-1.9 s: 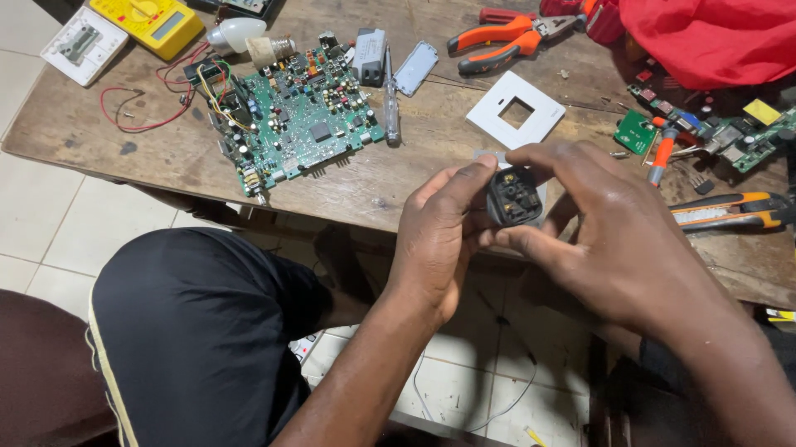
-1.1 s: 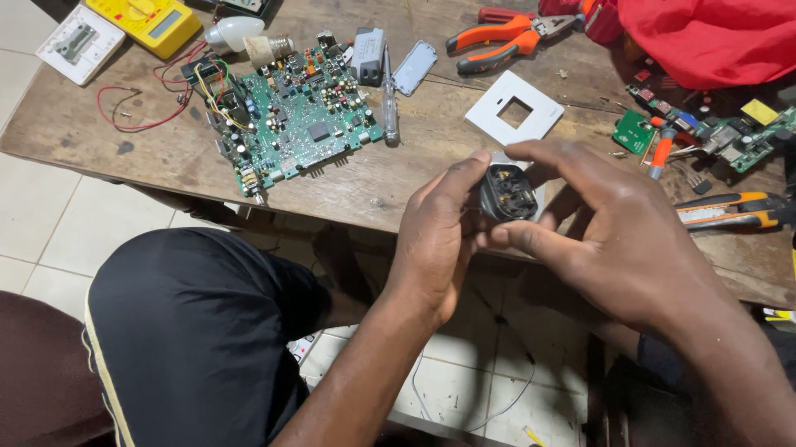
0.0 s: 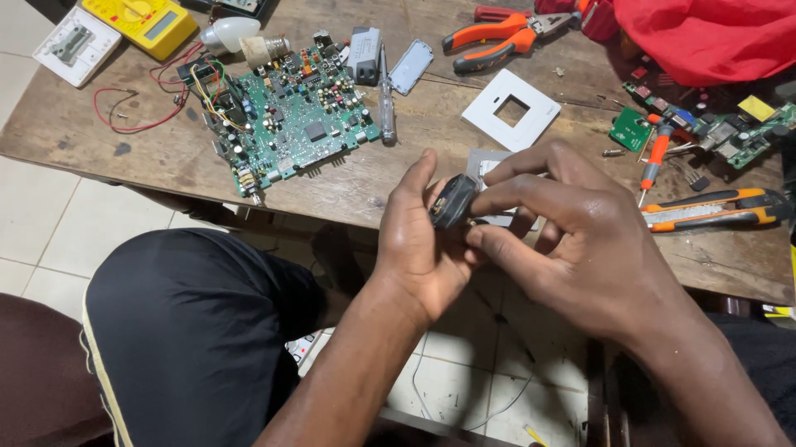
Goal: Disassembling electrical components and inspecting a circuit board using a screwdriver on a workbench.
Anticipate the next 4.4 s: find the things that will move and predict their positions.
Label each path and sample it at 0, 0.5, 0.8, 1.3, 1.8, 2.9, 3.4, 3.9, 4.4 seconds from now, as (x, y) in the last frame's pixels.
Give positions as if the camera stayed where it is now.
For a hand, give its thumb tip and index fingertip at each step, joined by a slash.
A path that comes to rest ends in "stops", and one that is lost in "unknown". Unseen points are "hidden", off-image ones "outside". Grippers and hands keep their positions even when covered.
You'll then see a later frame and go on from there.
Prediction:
black-handled screwdriver: hidden hidden hidden hidden hidden (588, 182) (571, 148) (551, 158) (547, 158)
left hand: (422, 155)/(460, 184) (437, 145)/(478, 184) (438, 148)/(471, 182) (433, 148)/(476, 182) (425, 151)/(469, 177) (437, 157)/(468, 167) (455, 165)/(466, 172) stops
right hand: (487, 243)/(478, 216) (502, 223)/(501, 214) (502, 222)/(497, 196) (505, 226)/(494, 201) (485, 241)/(475, 184) (583, 203)/(607, 172) (561, 165)/(599, 109) (542, 175)/(565, 130) (535, 175)/(561, 131)

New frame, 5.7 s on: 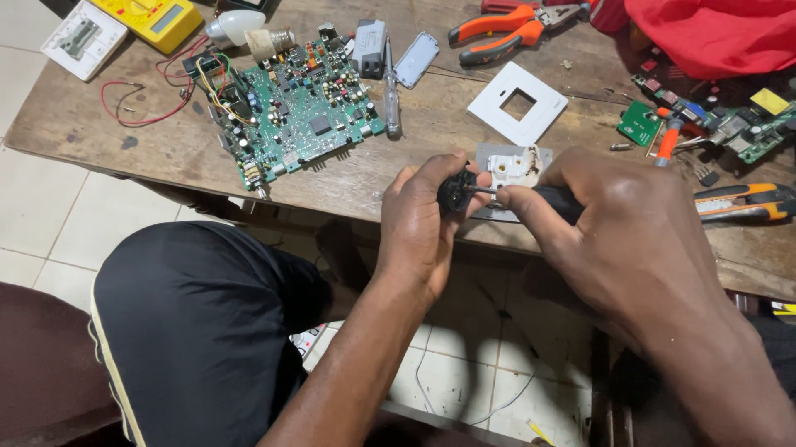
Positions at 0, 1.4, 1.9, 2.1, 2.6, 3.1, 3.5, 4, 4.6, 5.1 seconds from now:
right hand: (517, 207)/(555, 200) (519, 218)/(557, 178) (530, 223)/(551, 180) (521, 204)/(567, 206) (530, 213)/(563, 201) (522, 222)/(556, 203) (534, 226)/(552, 191) (536, 232)/(555, 188) (535, 219)/(556, 193) (535, 222)/(556, 183)

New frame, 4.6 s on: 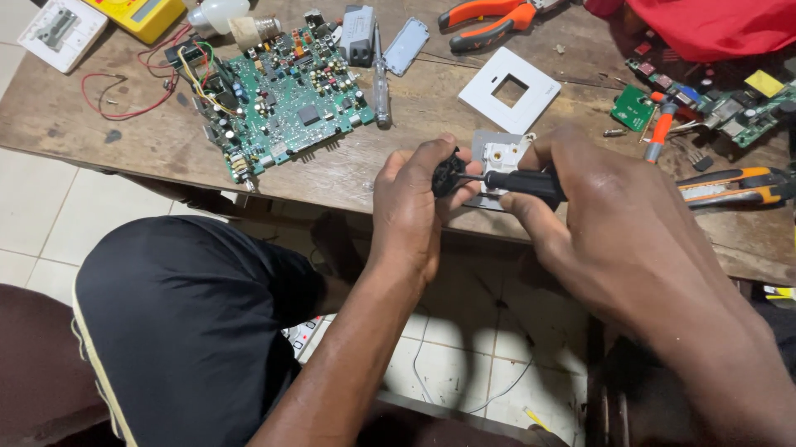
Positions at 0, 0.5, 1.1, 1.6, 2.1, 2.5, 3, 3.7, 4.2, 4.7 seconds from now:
black-handled screwdriver: (517, 183) (515, 182) (515, 182) (513, 185) (511, 196) (514, 186) (507, 192) (502, 195) (515, 193) (513, 189)
right hand: (528, 207)/(550, 180) (528, 210)/(549, 169) (519, 204)/(552, 175) (518, 214)/(544, 185) (501, 211)/(536, 224) (511, 205)/(524, 179) (502, 209)/(511, 180) (518, 224)/(506, 157) (493, 196)/(526, 177) (498, 192)/(537, 183)

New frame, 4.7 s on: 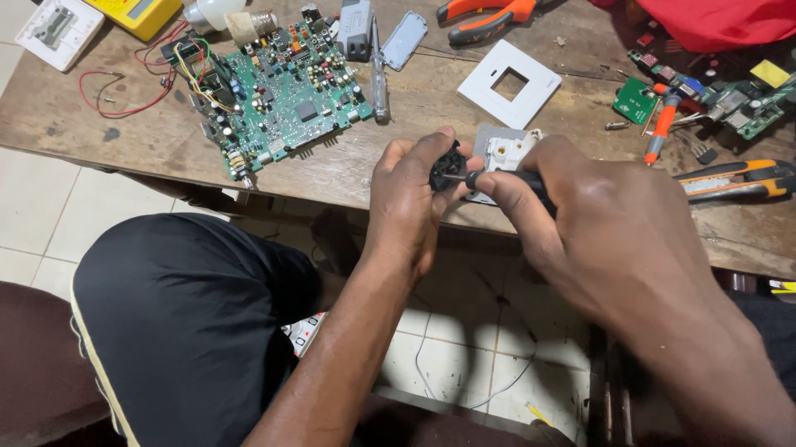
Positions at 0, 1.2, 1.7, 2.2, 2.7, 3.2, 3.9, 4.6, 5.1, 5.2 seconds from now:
black-handled screwdriver: (510, 181) (494, 188) (505, 179) (498, 181) (496, 190) (487, 199) (544, 164) (537, 153) (522, 156) (522, 156)
left hand: (438, 135)/(438, 145) (437, 136)/(438, 143) (438, 136)/(440, 143) (435, 136)/(438, 146) (439, 135)/(429, 152) (436, 133)/(433, 145) (421, 128)/(432, 133) (429, 127)/(443, 136) stops
right hand: (495, 185)/(534, 176) (510, 224)/(518, 147) (486, 194)/(531, 158) (507, 203)/(525, 160) (509, 212)/(528, 177) (499, 221)/(523, 202) (529, 166)/(553, 158) (536, 164)/(552, 136) (520, 171)/(540, 137) (518, 171)/(538, 138)

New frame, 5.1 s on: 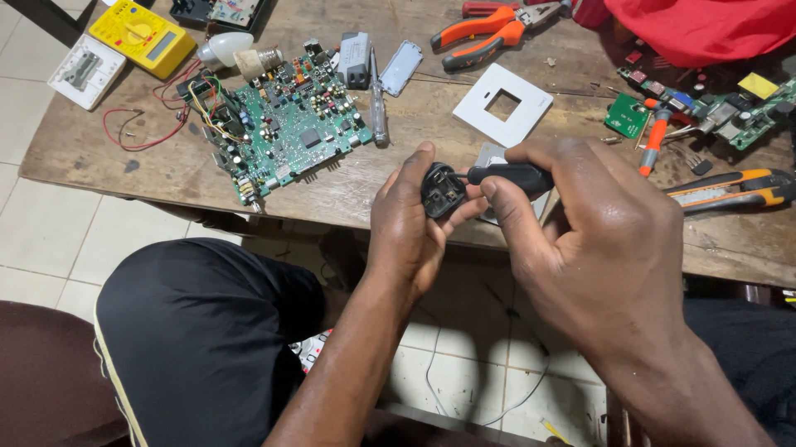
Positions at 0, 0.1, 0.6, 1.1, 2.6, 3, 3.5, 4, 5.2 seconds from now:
black three-pin plug: (443, 190) (444, 190) (445, 194) (435, 191) (427, 188) (418, 199) (396, 202) (403, 188) (410, 199)
black-handled screwdriver: (505, 178) (505, 178) (501, 199) (506, 196) (490, 204) (496, 203) (450, 246) (448, 235) (453, 240)
left hand: (423, 151)/(440, 158) (424, 150)/(440, 158) (427, 160)/(435, 158) (412, 153)/(424, 155) (411, 141)/(420, 151) (382, 127)/(409, 162) (371, 128)/(392, 155) (376, 124)/(405, 140) (401, 158)/(415, 133)
right hand: (504, 192)/(520, 159) (503, 191)/(519, 161) (493, 199)/(524, 194) (493, 213)/(495, 177) (471, 223)/(469, 187) (471, 216)/(468, 186) (443, 272)/(442, 218) (445, 262)/(456, 203) (439, 254)/(446, 254)

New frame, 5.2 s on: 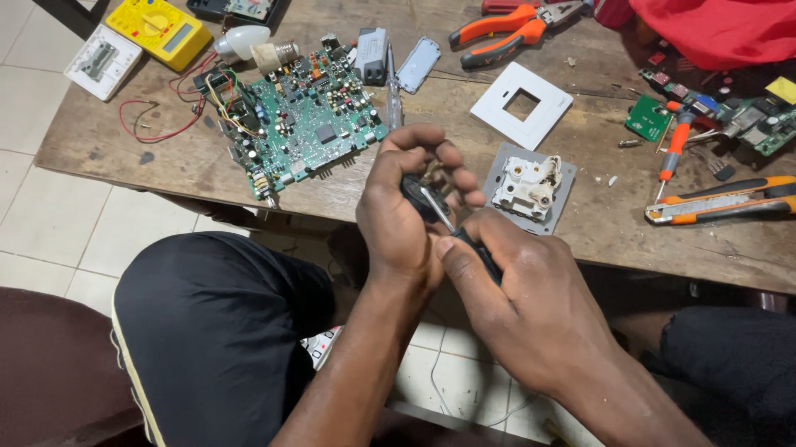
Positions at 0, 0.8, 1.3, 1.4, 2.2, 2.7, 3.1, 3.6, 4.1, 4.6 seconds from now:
black three-pin plug: (424, 199) (433, 189) (426, 193) (426, 191) (431, 204) (449, 199) (421, 197) (426, 194) (447, 204) (439, 220)
black-handled screwdriver: (468, 241) (479, 235) (466, 251) (466, 251) (466, 251) (470, 262) (463, 249) (500, 238) (489, 252) (472, 261)
left hand: (416, 157)/(431, 132) (415, 162)/(426, 104) (389, 132)/(406, 128) (399, 136)/(406, 117) (413, 176)/(415, 153) (439, 163)/(457, 166) (409, 160)/(414, 138) (364, 102)/(449, 82) (421, 113)/(496, 133) (449, 161)/(459, 174)
right hand: (453, 255)/(460, 255) (471, 252)/(469, 266) (456, 267)/(471, 282) (455, 267)/(473, 285) (455, 266)/(474, 290) (458, 270)/(466, 277) (455, 268)/(469, 254) (484, 260)/(485, 222) (481, 271)/(479, 226) (461, 282)/(455, 231)

